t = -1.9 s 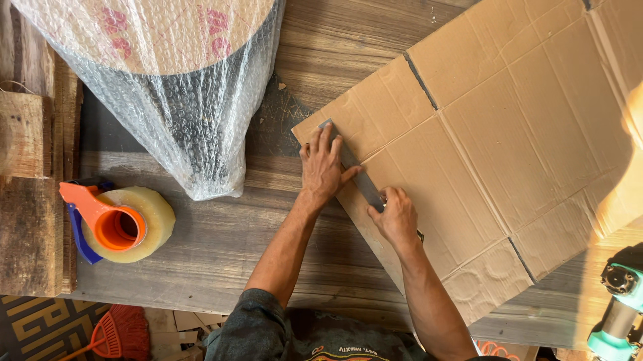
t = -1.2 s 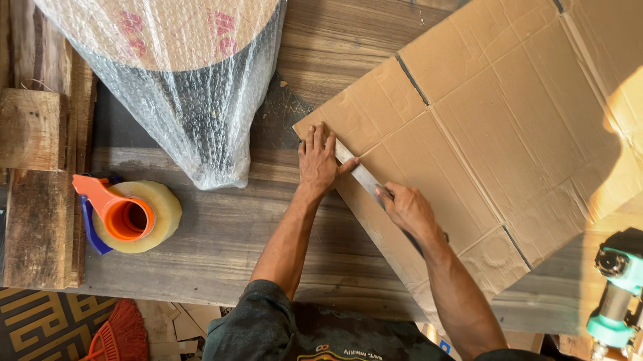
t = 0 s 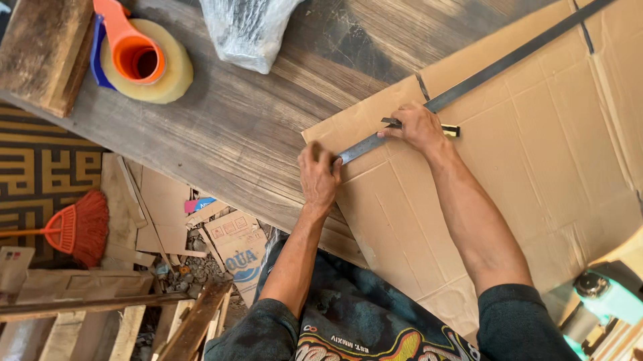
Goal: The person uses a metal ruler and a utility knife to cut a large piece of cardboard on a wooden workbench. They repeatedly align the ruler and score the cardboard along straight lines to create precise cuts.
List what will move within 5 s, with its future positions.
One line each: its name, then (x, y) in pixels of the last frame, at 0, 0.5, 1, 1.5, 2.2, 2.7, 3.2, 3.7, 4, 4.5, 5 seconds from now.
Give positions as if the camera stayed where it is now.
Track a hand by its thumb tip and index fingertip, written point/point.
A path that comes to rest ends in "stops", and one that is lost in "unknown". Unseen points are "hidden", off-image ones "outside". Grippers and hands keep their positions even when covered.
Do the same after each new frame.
long metal ruler: (474, 80) (448, 82) (446, 81) (440, 82) stops
yellow and black utility knife: (424, 126) (412, 118) (411, 116) (408, 118) stops
left hand: (340, 160)/(330, 158) (318, 151)/(311, 147) (318, 146)/(307, 145) (318, 148)/(305, 146) (318, 150)/(305, 147) (318, 150)/(304, 147) (317, 151)/(304, 146) (318, 151)/(304, 146) (317, 151)/(304, 145) (320, 150)/(322, 147) (363, 169)/(337, 138)
right hand: (379, 133)/(394, 127) (372, 117)/(380, 99) (364, 127)/(378, 106) (364, 127)/(378, 109) (365, 126)/(378, 109) (365, 125)/(378, 109) (364, 125)/(378, 109) (364, 124)/(378, 108) (364, 124)/(378, 107) (365, 123)/(378, 106) (383, 125)/(384, 101)

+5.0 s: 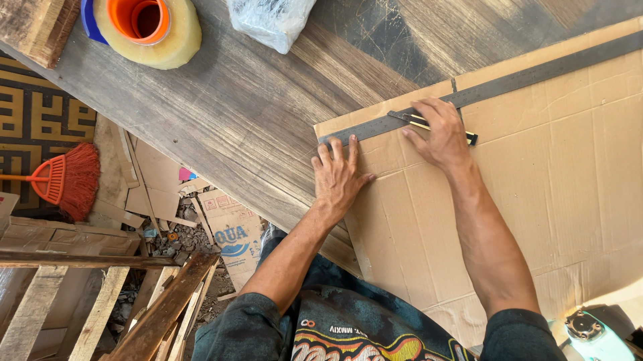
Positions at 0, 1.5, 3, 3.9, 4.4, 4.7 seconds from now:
long metal ruler: (478, 93) (464, 95) (461, 96) (466, 95) stops
yellow and black utility knife: (430, 126) (367, 101) (372, 112) (399, 102) (408, 100) (417, 100)
right hand: (405, 133)/(411, 106) (338, 116)/(330, 110) (361, 113)/(357, 114) (387, 105)/(382, 104) (398, 102)/(394, 102) (405, 99)/(401, 100)

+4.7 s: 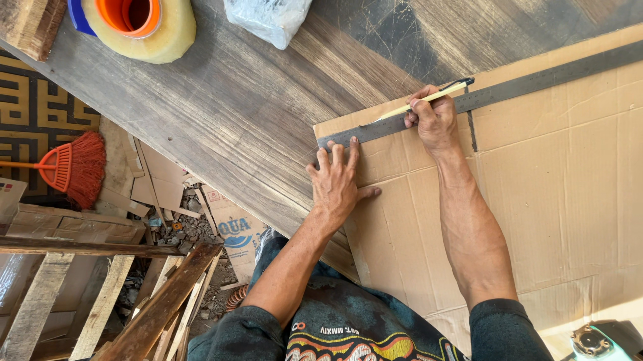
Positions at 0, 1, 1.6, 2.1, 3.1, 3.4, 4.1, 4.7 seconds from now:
yellow and black utility knife: (424, 100) (433, 132) (386, 174) stops
left hand: (379, 193)/(353, 141) (378, 193)/(352, 141) (375, 195)/(354, 142) (374, 194)/(353, 142) (371, 191)/(354, 142) (356, 175)/(358, 141) (374, 195)/(354, 140) (372, 193)/(353, 141)
right hand: (411, 99)/(407, 100) (427, 118)/(430, 122) (372, 162)/(375, 154) (371, 164)/(375, 156) stops

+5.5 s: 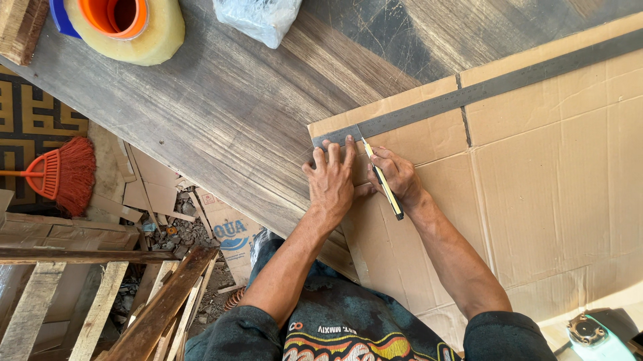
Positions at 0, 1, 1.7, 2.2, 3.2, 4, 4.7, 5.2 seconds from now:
long metal ruler: (476, 92) (473, 93) (471, 93) (465, 96) (502, 96) (504, 194) (358, 170) (376, 267)
yellow and black utility knife: (382, 174) (385, 164) (381, 134) (384, 147) (377, 145) (359, 135) (368, 181) (376, 219)
left hand: (368, 186)/(351, 140) (377, 191)/(350, 139) (376, 189)/(350, 138) (376, 189)/(349, 138) (353, 200)/(344, 155) (364, 190)/(333, 131) (347, 193)/(353, 149) (368, 205)/(356, 146)
right hand: (368, 164)/(371, 159) (369, 150)/(372, 145) (361, 131)/(368, 127) (365, 138)/(372, 132) (358, 151)/(371, 127) (363, 130)/(362, 132) (354, 174)/(366, 165) (355, 223)/(369, 208)

